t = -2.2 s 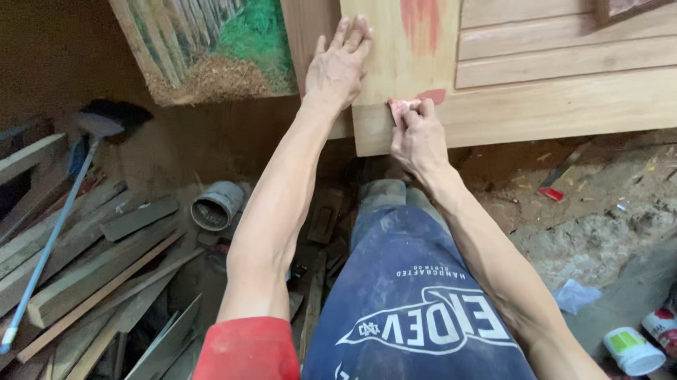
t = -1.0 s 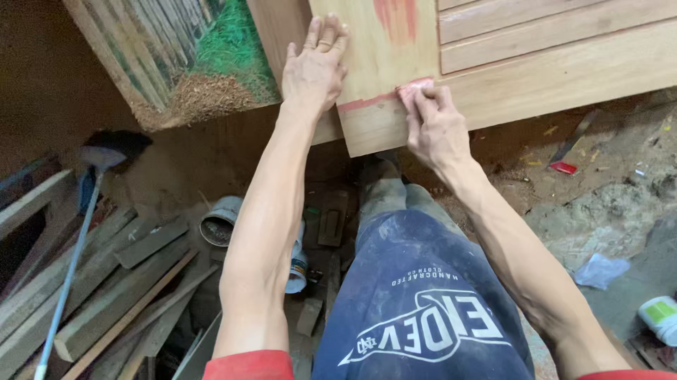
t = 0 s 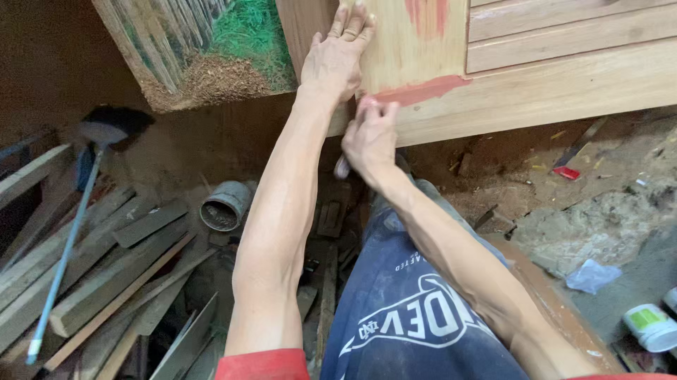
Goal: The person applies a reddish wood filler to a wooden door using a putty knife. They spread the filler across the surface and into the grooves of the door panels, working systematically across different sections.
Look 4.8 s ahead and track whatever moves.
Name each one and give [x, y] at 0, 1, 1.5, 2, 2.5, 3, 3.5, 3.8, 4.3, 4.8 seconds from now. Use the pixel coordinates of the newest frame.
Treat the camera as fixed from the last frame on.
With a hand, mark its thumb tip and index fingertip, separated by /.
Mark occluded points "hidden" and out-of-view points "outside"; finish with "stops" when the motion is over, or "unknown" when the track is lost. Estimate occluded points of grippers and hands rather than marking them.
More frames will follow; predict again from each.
putty knife: [364, 110] [365, 107] [364, 126] [439, 99] [481, 96] [485, 80] [616, 59] outside outside [647, 29]
left hand: [343, 64]/[373, 18] [340, 59]/[369, 13] [342, 63]/[368, 19] [352, 69]/[371, 32] [351, 69]/[368, 31] [363, 63]/[361, 26] [513, 42]/outside [602, 7]/outside outside outside
right hand: [359, 121]/[365, 103] [360, 132]/[357, 109] [365, 146]/[357, 126] [424, 126]/[424, 117] [478, 120]/[471, 110] [489, 102]/[482, 81] [629, 56]/[608, 53] outside outside [644, 43]/[641, 27]

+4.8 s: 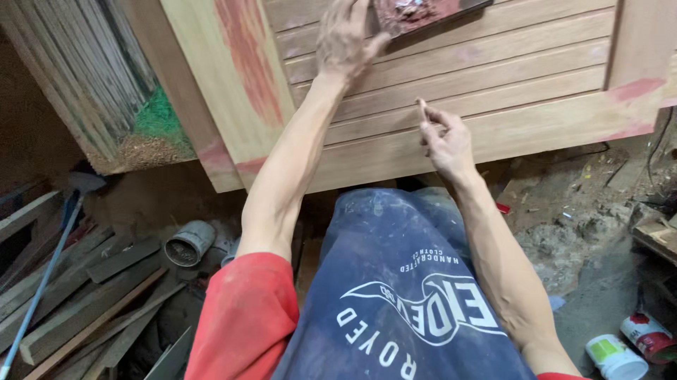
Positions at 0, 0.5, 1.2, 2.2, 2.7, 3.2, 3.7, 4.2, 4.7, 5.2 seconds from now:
putty knife: [424, 114] [367, 105] [342, 106] [372, 109] [403, 111] [440, 111] [375, 123] [434, 107] [453, 95] [490, 84]
wooden block with reddish filler: [425, 13] outside stops
left hand: [382, 37]/outside [255, 74]/[253, 84] [254, 77]/[252, 89] [256, 81]/[254, 89] [258, 84]/[254, 94] [258, 82]/[251, 92] [255, 85]/[249, 97] [270, 82]/[269, 94] [373, 24]/[362, 32] [371, 21]/[360, 32]
right hand: [422, 126]/[424, 112] [364, 120]/[366, 102] [338, 126]/[340, 116] [370, 127]/[370, 117] [403, 120]/[404, 110] [436, 121]/[440, 109] [377, 121]/[377, 123] [429, 123]/[434, 101] [449, 114]/[449, 94] [487, 104]/[487, 89]

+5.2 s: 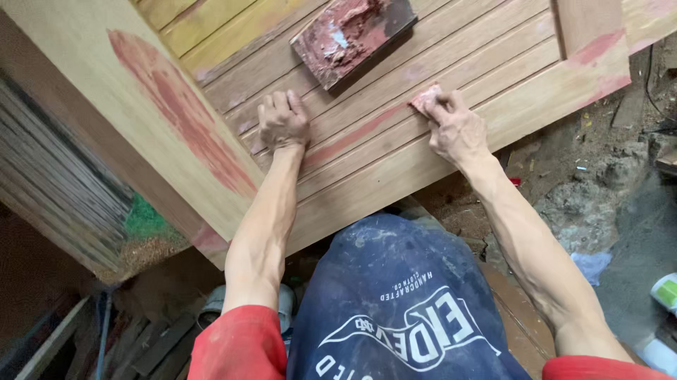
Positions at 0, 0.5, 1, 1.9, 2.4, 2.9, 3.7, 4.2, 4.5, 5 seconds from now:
putty knife: [428, 102] [466, 80] [462, 67] [469, 63] [472, 69] [510, 51] [420, 38] [344, 9] outside outside
wooden block with reddish filler: [353, 36] [353, 36] [353, 36] [353, 36] [353, 36] [353, 36] [323, 25] [325, 4] [326, 4] [333, 12]
left hand: [291, 89]/[287, 100] [290, 93]/[285, 103] [288, 88]/[285, 98] [313, 97]/[301, 97] [309, 109]/[297, 108] [307, 112]/[296, 111] [319, 85]/[263, 39] [322, 62]/[275, 18] [320, 65]/[278, 14] [327, 75]/[285, 23]
right hand: [433, 123]/[427, 108] [473, 99]/[465, 85] [463, 77]/[460, 78] [473, 81]/[466, 59] [480, 89]/[472, 69] [514, 70]/[507, 55] [419, 43]/[413, 36] [340, 5]/outside outside outside

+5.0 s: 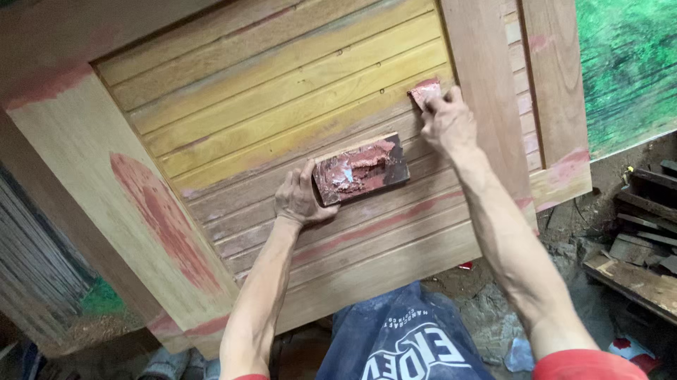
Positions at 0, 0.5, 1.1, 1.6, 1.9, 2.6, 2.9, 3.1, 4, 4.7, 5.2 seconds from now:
putty knife: [427, 96] [428, 96] [445, 87] [414, 123] [389, 177] [389, 178] [368, 132] [381, 116] [404, 107] [400, 107] [393, 103]
wooden block with reddish filler: [361, 169] [362, 170] [363, 166] [360, 173] [361, 170] [372, 173] [402, 194] stops
left hand: [338, 202]/[309, 160] [338, 201]/[311, 160] [340, 199]/[312, 158] [338, 200]/[310, 158] [340, 202]/[312, 158] [354, 206]/[327, 163] [361, 208]/[341, 176] [325, 189]/[314, 184] stops
right hand: [428, 115]/[426, 104] [431, 105]/[431, 97] [444, 105]/[445, 95] [416, 129]/[419, 118] [394, 192]/[394, 176] [388, 186]/[387, 172] [367, 145]/[371, 130] [380, 129]/[384, 116] [409, 114]/[406, 101] [397, 98]/[397, 108] [383, 95]/[385, 96]

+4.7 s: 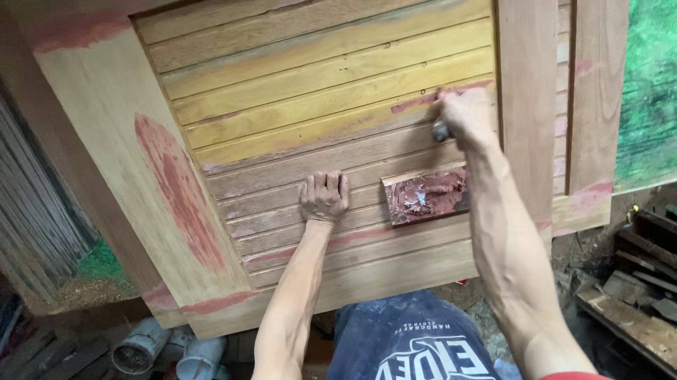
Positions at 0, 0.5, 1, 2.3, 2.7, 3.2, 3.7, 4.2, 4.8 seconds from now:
putty knife: [439, 108] [433, 102] [399, 93] [450, 217] [467, 222] [474, 214] [485, 23] outside outside
wooden block with reddish filler: [428, 195] [428, 195] [428, 195] [443, 201] [440, 202] [444, 201] [459, 189] stops
left hand: [345, 176]/[338, 176] [344, 177]/[338, 176] [346, 173]/[339, 171] [405, 234]/[397, 185] [400, 233]/[394, 189] [407, 226]/[399, 180] [364, 109]/[352, 101] [368, 106]/[359, 96] [369, 106]/[360, 96]
right hand: [438, 98]/[436, 108] [425, 92]/[426, 94] [399, 87]/[391, 88] [443, 230]/[448, 214] [463, 239]/[463, 223] [475, 228]/[471, 209] [482, 42]/[488, 14] outside outside

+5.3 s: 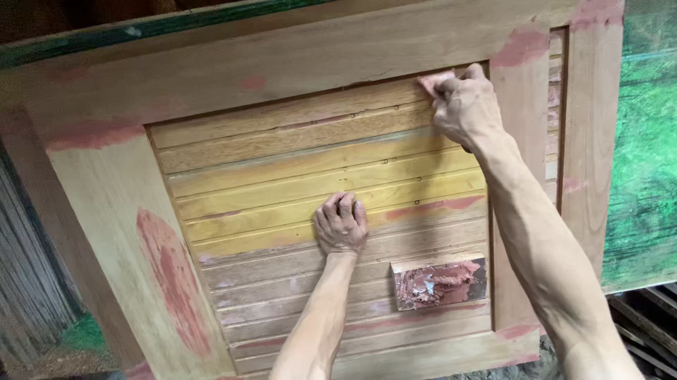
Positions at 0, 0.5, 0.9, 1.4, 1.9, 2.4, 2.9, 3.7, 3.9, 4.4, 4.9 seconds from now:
putty knife: [437, 85] [418, 95] [444, 99] [452, 90] [405, 110] [398, 104] [382, 108] [395, 104] [380, 108] [390, 267] [387, 265]
left hand: [359, 202]/[352, 194] [359, 202]/[352, 194] [360, 204]/[352, 196] [359, 201]/[352, 194] [364, 202]/[355, 197] [363, 202]/[354, 195] [361, 201]/[353, 194] [358, 197]/[352, 190] [357, 192]/[352, 190] [354, 198]/[351, 197] [292, 250]/[286, 250]
right hand: [440, 101]/[437, 90] [416, 113]/[413, 106] [447, 99]/[446, 98] [453, 79]/[453, 89] [404, 89]/[410, 110] [406, 115]/[400, 101] [393, 124]/[385, 105] [402, 115]/[395, 100] [393, 115]/[383, 104] [388, 271]/[387, 251] [386, 277]/[393, 254]

